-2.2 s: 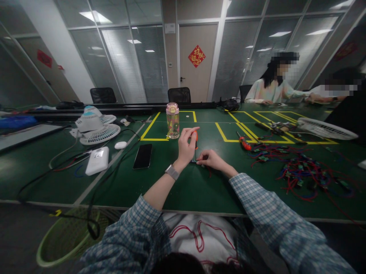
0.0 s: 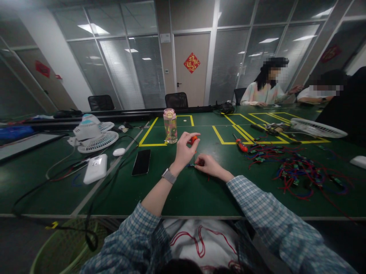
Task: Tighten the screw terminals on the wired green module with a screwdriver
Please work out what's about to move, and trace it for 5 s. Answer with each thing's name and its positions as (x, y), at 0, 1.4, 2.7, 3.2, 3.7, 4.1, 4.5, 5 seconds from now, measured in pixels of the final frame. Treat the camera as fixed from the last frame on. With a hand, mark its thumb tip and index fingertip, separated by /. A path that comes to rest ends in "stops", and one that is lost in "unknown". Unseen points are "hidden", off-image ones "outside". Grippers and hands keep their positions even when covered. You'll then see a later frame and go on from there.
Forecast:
left hand: (199, 140)/(201, 135) (194, 137)/(196, 133) (190, 137)/(194, 132) (194, 138)/(194, 131) (197, 139)/(195, 133) (194, 139)/(195, 135) stops

